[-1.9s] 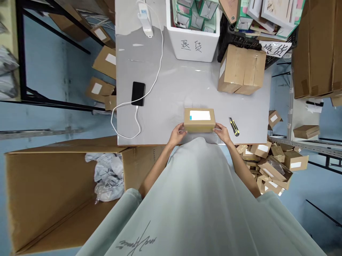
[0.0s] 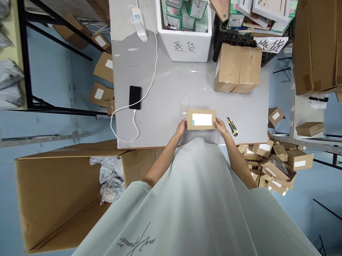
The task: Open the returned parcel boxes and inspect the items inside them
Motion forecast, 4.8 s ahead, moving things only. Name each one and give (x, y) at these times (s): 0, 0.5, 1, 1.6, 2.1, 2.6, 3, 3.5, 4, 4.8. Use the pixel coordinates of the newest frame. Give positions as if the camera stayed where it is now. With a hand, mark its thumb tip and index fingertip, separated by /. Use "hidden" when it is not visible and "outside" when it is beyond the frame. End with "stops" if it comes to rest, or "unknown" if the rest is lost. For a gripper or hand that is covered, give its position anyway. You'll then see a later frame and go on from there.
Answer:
small brown cardboard parcel box: (201, 119) (202, 116) (206, 113) (208, 117) (204, 115) (205, 114) (203, 120) (209, 120) (198, 121) (195, 122)
yellow and black utility knife: (232, 127) (232, 127) (232, 127) (232, 127) (232, 127) (232, 127) (231, 125) (227, 122) (207, 122) (192, 123)
left hand: (185, 116)/(191, 121) (195, 122)/(193, 114) (203, 128)/(203, 120) (199, 121)/(197, 116) (199, 124)/(201, 122) (213, 117)/(198, 100) (207, 133)/(205, 109) (199, 133)/(199, 111) (188, 133)/(182, 114) (189, 131)/(186, 115)

